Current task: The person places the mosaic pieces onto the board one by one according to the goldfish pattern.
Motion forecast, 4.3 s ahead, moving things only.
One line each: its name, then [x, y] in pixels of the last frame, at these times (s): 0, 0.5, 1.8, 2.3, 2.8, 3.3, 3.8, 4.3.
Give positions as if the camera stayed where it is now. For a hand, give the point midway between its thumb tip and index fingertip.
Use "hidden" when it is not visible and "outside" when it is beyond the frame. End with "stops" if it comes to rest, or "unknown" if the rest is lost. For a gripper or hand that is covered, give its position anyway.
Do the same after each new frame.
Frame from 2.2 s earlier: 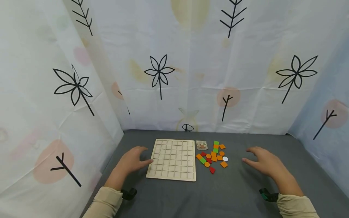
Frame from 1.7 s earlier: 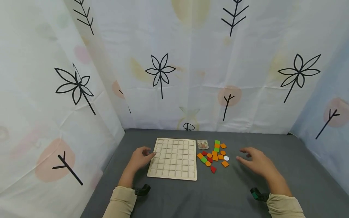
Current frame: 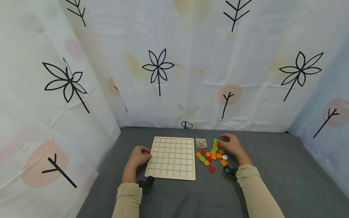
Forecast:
green square tile: [215, 140] [215, 141] [214, 140] [211, 136] [196, 143] [190, 149] stops
right hand: [219, 140] [214, 141] [213, 140] [209, 137] [193, 144] [187, 150] stops

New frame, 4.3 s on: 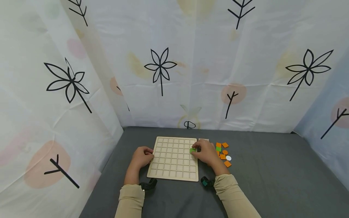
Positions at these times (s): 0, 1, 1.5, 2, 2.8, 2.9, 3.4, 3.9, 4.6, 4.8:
green square tile: [219, 149] [219, 149] [219, 149] [218, 148] [218, 149] [218, 149] [218, 148] [208, 145] [187, 151] [187, 151]
right hand: [191, 151] [205, 147] [218, 150] [218, 149] [219, 151] [219, 151] [219, 150] [208, 147] [186, 152] [186, 153]

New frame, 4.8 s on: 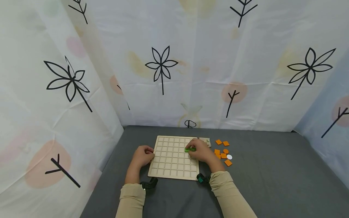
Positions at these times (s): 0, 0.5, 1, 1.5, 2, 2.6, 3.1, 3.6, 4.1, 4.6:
right hand: [187, 152] [187, 152] [189, 149] [201, 154] [204, 158] [205, 161] stops

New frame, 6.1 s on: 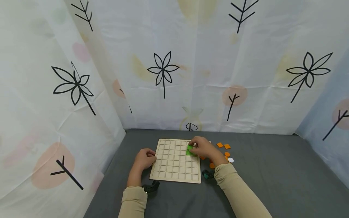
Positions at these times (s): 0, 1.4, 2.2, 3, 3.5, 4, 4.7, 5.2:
orange square tile: [226, 158] [226, 158] hidden [224, 158] [224, 159] [224, 158] [224, 157] [214, 157]
right hand: [188, 149] [188, 149] [209, 150] [222, 158] [222, 159] [223, 160] [222, 159] [212, 158]

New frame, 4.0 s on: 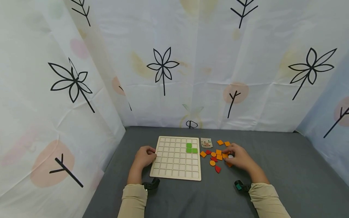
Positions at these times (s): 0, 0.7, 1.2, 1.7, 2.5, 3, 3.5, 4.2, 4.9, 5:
orange square tile: [225, 156] [224, 155] [214, 154] [193, 154] [182, 154] stops
right hand: [223, 157] [222, 156] [213, 156] [191, 155] [179, 156] [179, 156] [180, 157] [207, 154] [228, 162] [229, 163]

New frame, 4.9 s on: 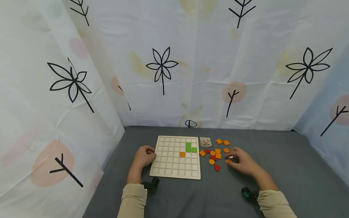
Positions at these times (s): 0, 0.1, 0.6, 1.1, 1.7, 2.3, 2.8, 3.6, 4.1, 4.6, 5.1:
orange square tile: [228, 162] [228, 162] [229, 162] [228, 162] [221, 160] [196, 157] [182, 160] stops
right hand: [227, 161] [228, 161] [228, 163] [228, 164] [221, 162] [195, 158] [181, 162] [181, 162] [181, 162] [190, 154] [212, 148]

